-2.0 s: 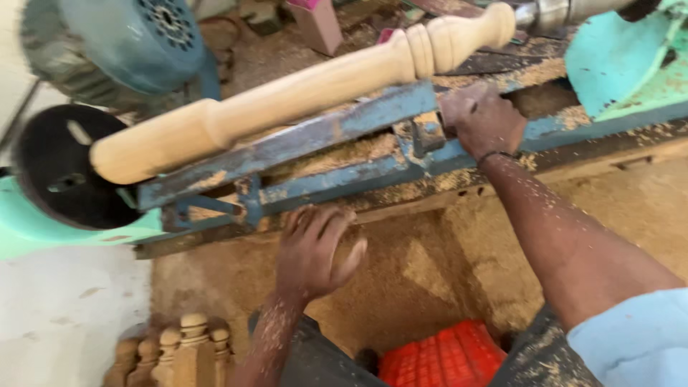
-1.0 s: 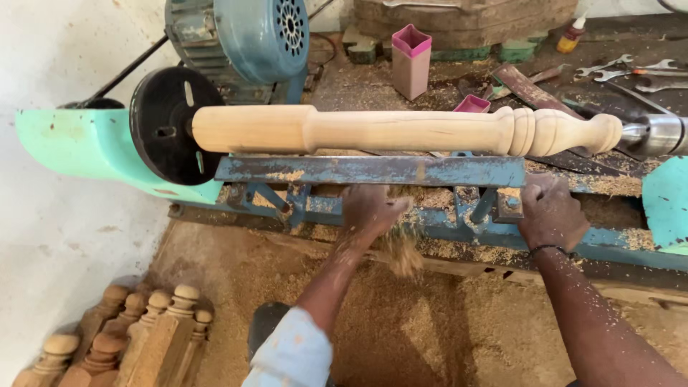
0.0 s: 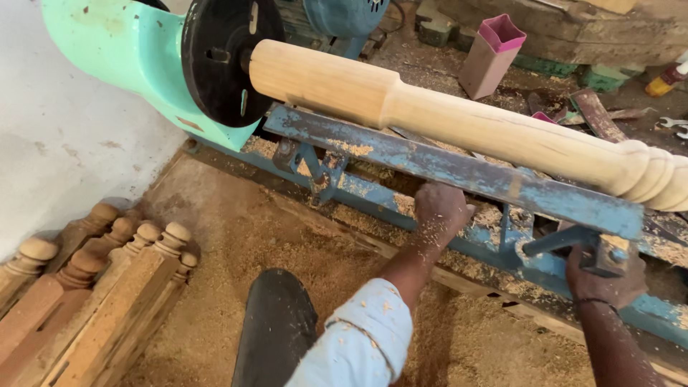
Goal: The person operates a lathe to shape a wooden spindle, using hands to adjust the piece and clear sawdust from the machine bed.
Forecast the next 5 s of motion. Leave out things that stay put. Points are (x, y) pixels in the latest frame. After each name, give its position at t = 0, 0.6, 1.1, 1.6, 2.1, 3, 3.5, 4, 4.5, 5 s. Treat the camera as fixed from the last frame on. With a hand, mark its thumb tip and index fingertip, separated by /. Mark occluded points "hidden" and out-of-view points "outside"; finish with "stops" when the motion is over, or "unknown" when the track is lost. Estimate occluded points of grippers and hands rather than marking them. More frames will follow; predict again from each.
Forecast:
folded sandpaper piece: hidden hidden hidden (609, 237) (595, 232) (590, 223) (595, 222) (588, 223) (589, 226) (599, 228)
handful of sawdust: (473, 215) (490, 235) (485, 229) (481, 234) (452, 242) (466, 228) (464, 227) (456, 196) (474, 230) (477, 230)
left hand: (471, 207)/(444, 200) (506, 219)/(476, 186) (489, 208)/(478, 203) (497, 218)/(482, 177) (474, 234)/(465, 206) (496, 215)/(474, 182) (478, 210)/(460, 195) (488, 202)/(452, 187) (485, 209)/(440, 186) (495, 213)/(464, 202)
right hand: (577, 240)/(607, 252) (576, 230)/(601, 242) (570, 242)/(606, 245) (590, 228)/(607, 249) (582, 231)/(601, 246) (595, 228)/(613, 236) (594, 215)/(616, 233) (593, 220)/(621, 234) (597, 225)/(615, 241) (586, 228)/(599, 241)

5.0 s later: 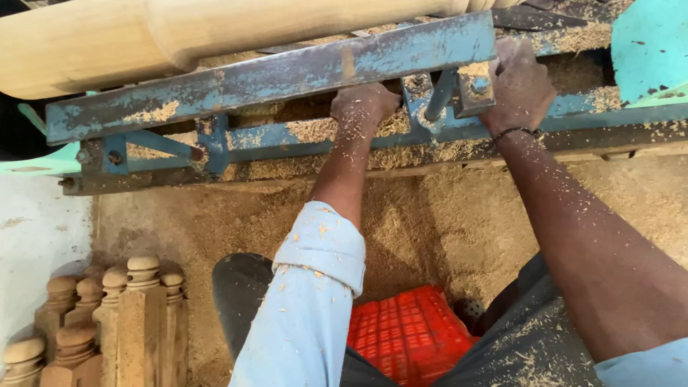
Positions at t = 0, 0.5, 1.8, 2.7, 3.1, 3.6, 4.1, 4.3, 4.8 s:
folded sandpaper piece: (507, 52) (507, 52) (483, 57) (484, 55) (483, 58) (484, 60) (482, 57) (483, 57) (518, 52)
handful of sawdust: (389, 120) (390, 121) (401, 119) (390, 120) (365, 105) (380, 122) (408, 125) (416, 141) (361, 162)
left hand: (398, 93)/(368, 97) (390, 96)/(369, 88) (417, 140)/(398, 79) (399, 132)/(372, 106) (380, 92)/(360, 74) (343, 131)/(314, 100) (428, 125)/(406, 82) (437, 156)/(413, 103) (247, 173)/(206, 168)
right hand: (495, 58)/(512, 65) (495, 65)/(518, 60) (495, 50)/(519, 54) (502, 55)/(519, 55) (501, 58)/(519, 59) (506, 59)/(522, 59) (498, 52)/(519, 60) (496, 51)/(521, 59) (505, 67)/(531, 68)

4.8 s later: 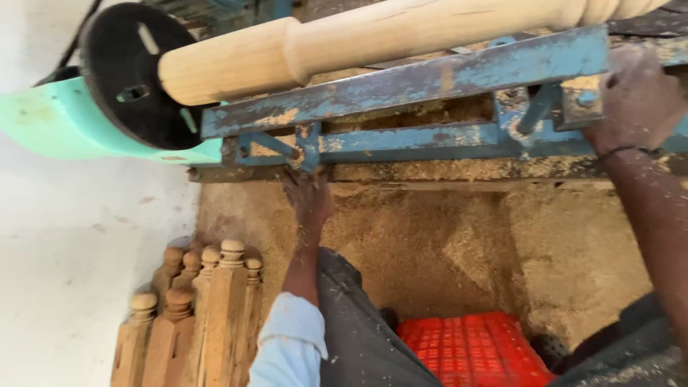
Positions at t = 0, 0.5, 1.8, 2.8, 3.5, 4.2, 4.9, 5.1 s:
folded sandpaper piece: (621, 59) (622, 56) (577, 68) (577, 62) (580, 67) (601, 64) (584, 69) (582, 69)
handful of sawdust: (430, 170) (433, 166) (459, 162) (436, 165) (466, 181) hidden hidden hidden
left hand: (322, 173)/(288, 166) (449, 154)/(392, 154) (479, 202)/(476, 161) (455, 163)/(432, 164) (490, 172)/(476, 185) (381, 98)/(364, 91) (448, 100)/(436, 81) (481, 114)/(467, 82)
right hand: (603, 75)/(637, 76) (589, 66)/(626, 77) (600, 63)/(625, 66) (597, 64)/(625, 59) (601, 63)/(625, 67) (611, 65)/(627, 67) (608, 70)/(636, 67) (606, 70)/(632, 69)

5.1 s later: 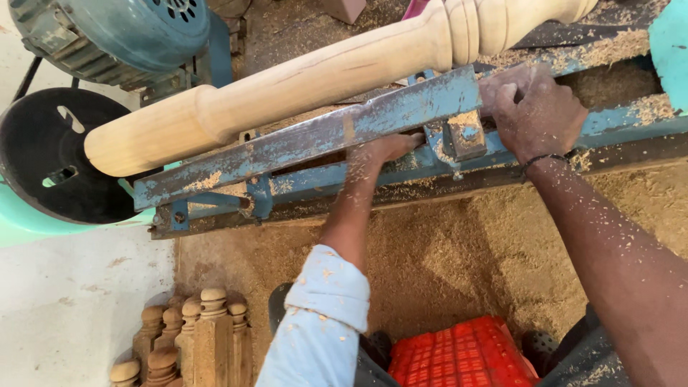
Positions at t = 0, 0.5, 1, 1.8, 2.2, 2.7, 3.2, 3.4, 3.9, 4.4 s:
handful of sawdust: hidden hidden hidden (410, 133) (406, 136) (398, 140) (408, 167) (385, 143) (415, 158) (405, 158)
left hand: (419, 136)/(402, 107) (399, 127)/(393, 100) (391, 132)/(337, 111) (432, 131)/(411, 117) (432, 129)/(416, 123) (415, 128)/(404, 128) (428, 178)/(424, 159) (409, 155)/(394, 140) (412, 133)/(406, 133) (422, 129)/(396, 127)

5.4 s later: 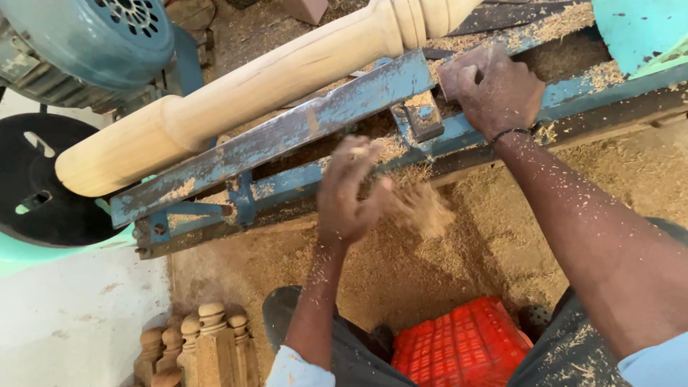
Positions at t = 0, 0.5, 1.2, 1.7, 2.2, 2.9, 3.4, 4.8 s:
handful of sawdust: (414, 202) (407, 161) (424, 173) hidden hidden hidden hidden hidden
left hand: (379, 183)/(373, 151) (422, 177)/(389, 133) (444, 176)/(399, 171) (427, 174)/(417, 170) (332, 124)/(318, 122) (394, 99)/(375, 72) (409, 156)/(388, 114) (358, 181)/(349, 132)

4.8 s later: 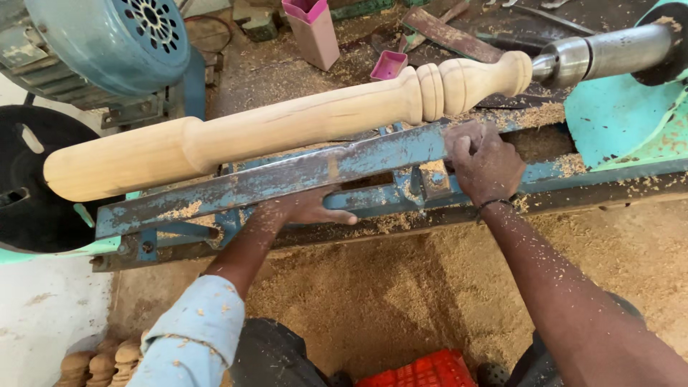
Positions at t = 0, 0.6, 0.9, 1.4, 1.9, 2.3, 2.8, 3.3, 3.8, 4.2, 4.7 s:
handful of sawdust: hidden hidden hidden hidden (296, 209) (331, 206) (331, 206) (331, 206) (321, 204) (328, 198) (332, 202)
left hand: (351, 223)/(346, 175) (322, 231)/(314, 172) (318, 209)/(317, 186) (317, 189)/(315, 164) (319, 191)/(315, 204) (309, 179)/(293, 165) (349, 145)/(327, 123) (356, 137)/(326, 105) (339, 161)/(310, 130) (331, 175)/(316, 158) (322, 201)/(298, 183)

